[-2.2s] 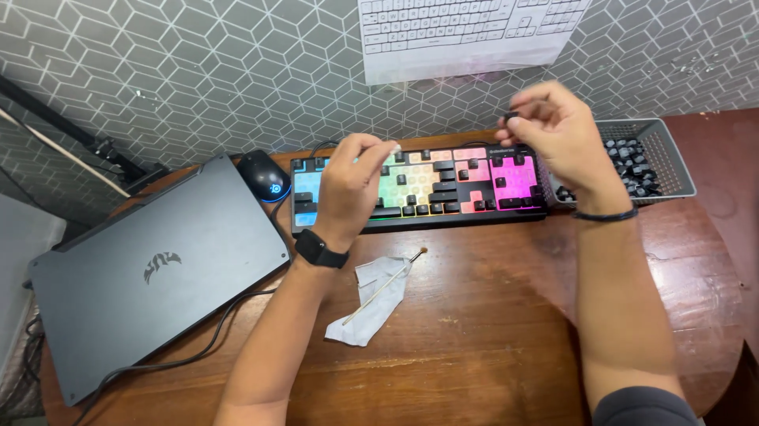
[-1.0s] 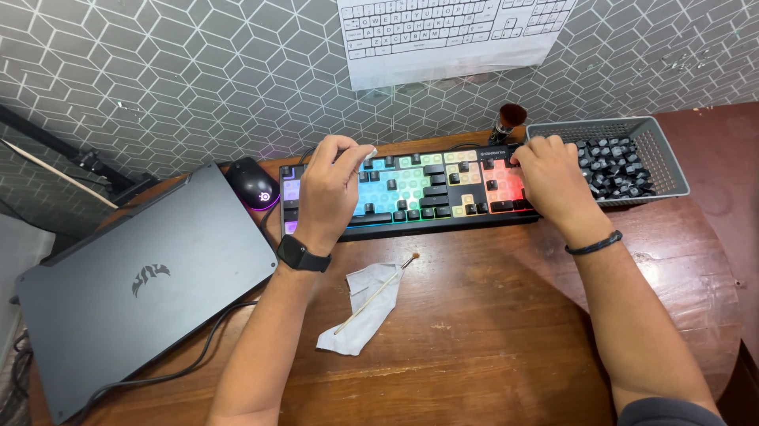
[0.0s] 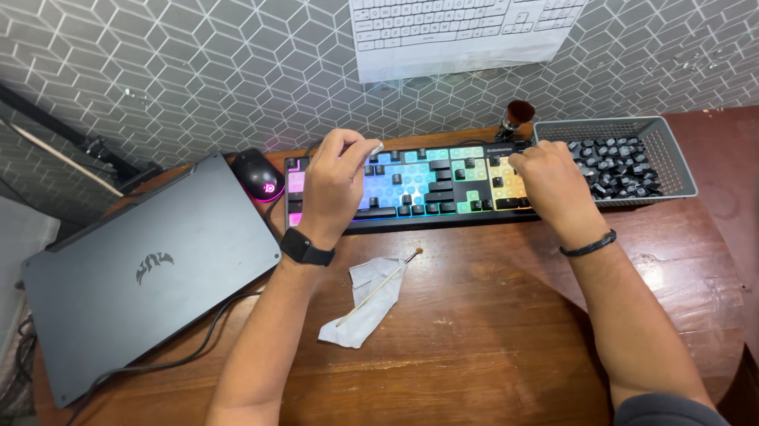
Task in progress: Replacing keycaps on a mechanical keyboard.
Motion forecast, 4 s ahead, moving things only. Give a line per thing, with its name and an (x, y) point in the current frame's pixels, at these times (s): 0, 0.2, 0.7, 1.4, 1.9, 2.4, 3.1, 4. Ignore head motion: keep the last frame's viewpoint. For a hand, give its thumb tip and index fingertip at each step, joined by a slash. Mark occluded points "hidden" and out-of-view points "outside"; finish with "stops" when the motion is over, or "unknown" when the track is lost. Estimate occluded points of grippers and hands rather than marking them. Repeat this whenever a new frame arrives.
white keycap puller: (377, 148) (377, 151) (381, 150) (372, 162) (374, 162) (375, 159) (386, 157) (404, 146)
black keycap: hidden hidden hidden hidden hidden hidden (385, 165) (401, 164)
left hand: (367, 153)/(374, 142) (366, 156)/(373, 145) (371, 152)/(375, 143) (367, 185)/(361, 159) (376, 185)/(368, 163) (366, 175)/(370, 163) (389, 160)/(384, 144) (405, 183)/(398, 163)
right hand: (524, 170)/(516, 170) (520, 172)/(516, 172) (400, 167)/(394, 146) (373, 166)/(379, 158) (375, 165)/(384, 162) (376, 162)/(386, 160) (386, 160)/(390, 157) (413, 155)/(420, 142)

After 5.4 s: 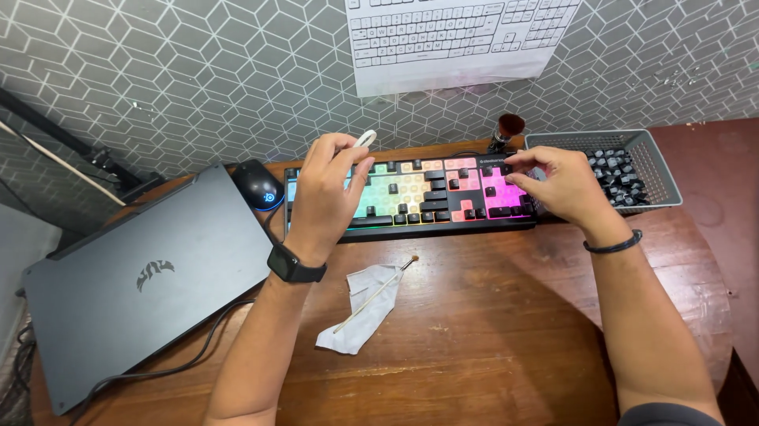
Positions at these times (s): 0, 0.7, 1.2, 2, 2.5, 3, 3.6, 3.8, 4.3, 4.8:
white keycap puller: (364, 141) (367, 142) (367, 141) (367, 145) (425, 257) (435, 267) stops
black keycap: hidden hidden hidden hidden hidden (496, 167) (469, 241) (466, 240) (448, 215) (318, 176)
left hand: (371, 162)/(365, 151) (374, 163)/(367, 153) (375, 164)/(368, 152) (374, 167)/(367, 155) (423, 249)/(425, 239) (449, 239)/(441, 228) (451, 249)/(465, 231) (456, 251)/(459, 234) (428, 223)/(438, 208) (314, 188)/(312, 168)
right hand: (511, 177)/(510, 160) (508, 183)/(508, 169) (507, 189)/(504, 179) (535, 158)/(538, 145) (557, 173)/(564, 164) (507, 173)/(508, 143) (485, 250)/(474, 196) (481, 251)/(470, 201) (450, 219)/(447, 203) (329, 180)/(324, 167)

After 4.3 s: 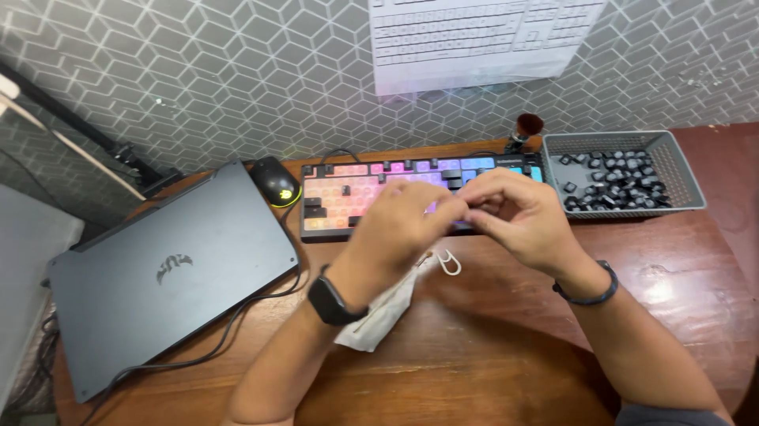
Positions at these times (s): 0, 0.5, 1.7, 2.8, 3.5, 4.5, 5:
black keycap: (465, 214) (338, 171) hidden hidden hidden hidden hidden
black keycap: hidden hidden hidden (532, 122) (475, 147) (449, 261) (387, 193)
left hand: (444, 221)/(455, 207) (328, 185)/(327, 164) (335, 176)/(334, 165) (340, 177)/(340, 166) (338, 173)/(338, 166) (341, 170)/(335, 167) (326, 161)/(329, 160)
right hand: (466, 218)/(463, 202) (344, 177)/(339, 164) (391, 159)/(387, 134) (531, 130)/(531, 115) (472, 156)/(468, 139) (464, 270)/(455, 237) (388, 209)/(374, 190)

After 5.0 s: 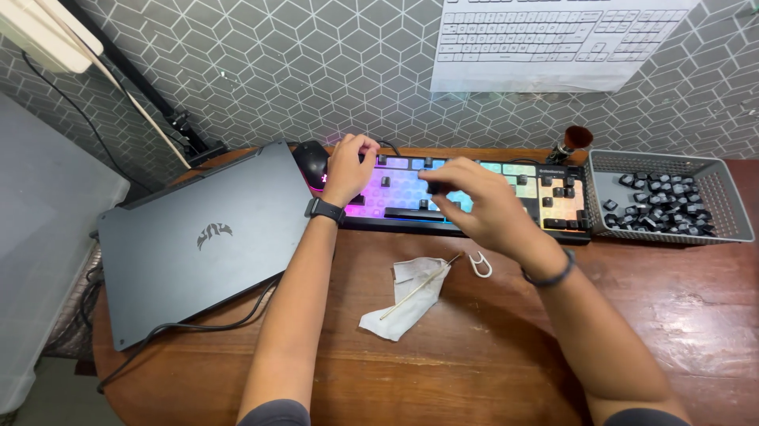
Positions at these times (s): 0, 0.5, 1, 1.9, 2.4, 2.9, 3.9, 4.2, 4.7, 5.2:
black keycap: (436, 186) (392, 159) (383, 159) (393, 161) stops
black keycap: hidden hidden hidden hidden hidden hidden (537, 233) (523, 262) (484, 184) (463, 182)
left hand: (373, 151)/(375, 150) (363, 152)/(371, 148) (358, 155)/(371, 149) (382, 160)/(383, 154) (372, 158)/(378, 151) (358, 156)/(372, 150) (371, 163)/(382, 151) (371, 162)/(381, 150) (346, 162)/(367, 147) (355, 157)/(355, 143)
right hand: (436, 201)/(426, 180) (391, 168)/(396, 157) (391, 165)/(394, 156) (445, 159)/(439, 138) (622, 176)/(632, 159) (605, 204)/(608, 192) (562, 234)/(561, 220) (544, 262)/(539, 250) (488, 190)/(482, 172) (462, 189)/(463, 174)

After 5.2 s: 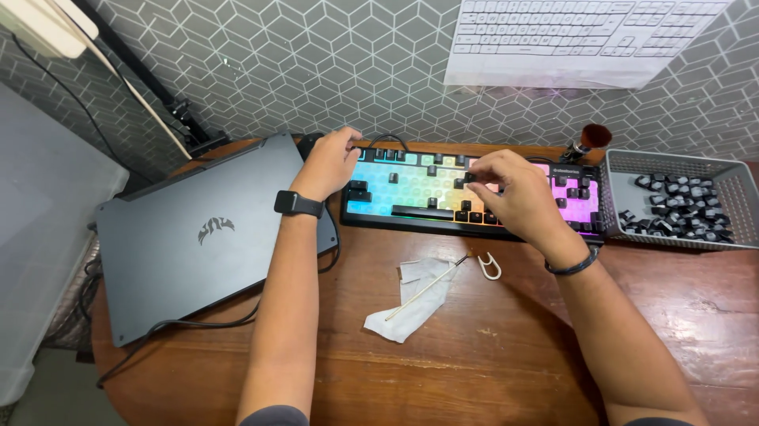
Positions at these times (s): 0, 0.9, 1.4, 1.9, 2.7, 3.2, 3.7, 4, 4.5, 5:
black keycap: (471, 179) (577, 201) (575, 204) (570, 201) stops
black keycap: hidden hidden hidden hidden hidden hidden hidden hidden (669, 166) (571, 255)
left hand: (358, 151)/(359, 136) (365, 152)/(365, 138) (365, 153)/(366, 140) (365, 158)/(365, 142) (588, 239)/(649, 220) unknown
right hand: (471, 187)/(472, 171) (579, 210)/(582, 198) (581, 208)/(580, 200) (584, 203)/(574, 194) (622, 182)/(639, 175) (634, 203)/(641, 184) (640, 202)/(644, 184) (643, 203)/(646, 184) (649, 174)/(651, 163) (593, 264)/(592, 224)

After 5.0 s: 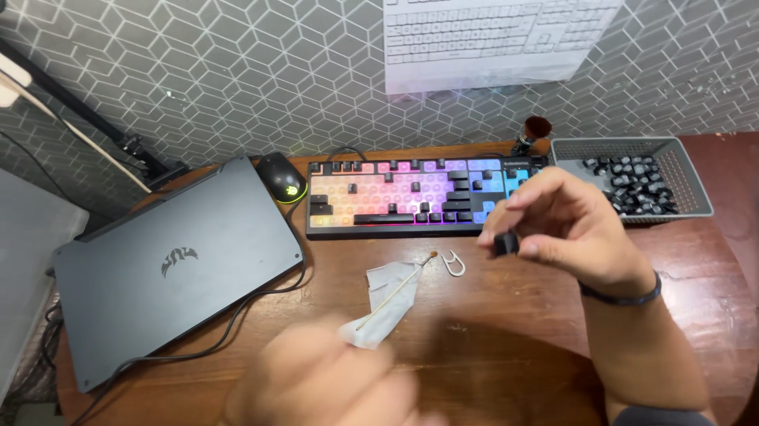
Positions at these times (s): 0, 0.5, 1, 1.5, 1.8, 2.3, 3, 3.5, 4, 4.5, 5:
black keycap: (505, 244) (491, 276) (468, 236) (464, 231) (461, 228) (457, 223) (463, 226) (464, 225) (459, 220) (438, 192) (451, 177)
left hand: (468, 360)/(469, 361) (482, 288)/(476, 264) (452, 240)/(452, 228) (448, 234)/(444, 233) (449, 231)/(439, 230) (458, 238)/(445, 220) (464, 247)/(455, 220) (464, 247)/(457, 218) (458, 240)/(450, 215) (441, 205)/(432, 188) (448, 188)/(450, 168)
right hand: (526, 250)/(519, 212) (511, 281)/(500, 239) (476, 239)/(470, 225) (469, 234)/(462, 224) (469, 227)/(462, 219) (464, 224)/(457, 216) (469, 222)/(472, 217) (472, 214)/(473, 215) (466, 203)/(466, 211) (525, 146)/(513, 152) (461, 192)/(463, 171)

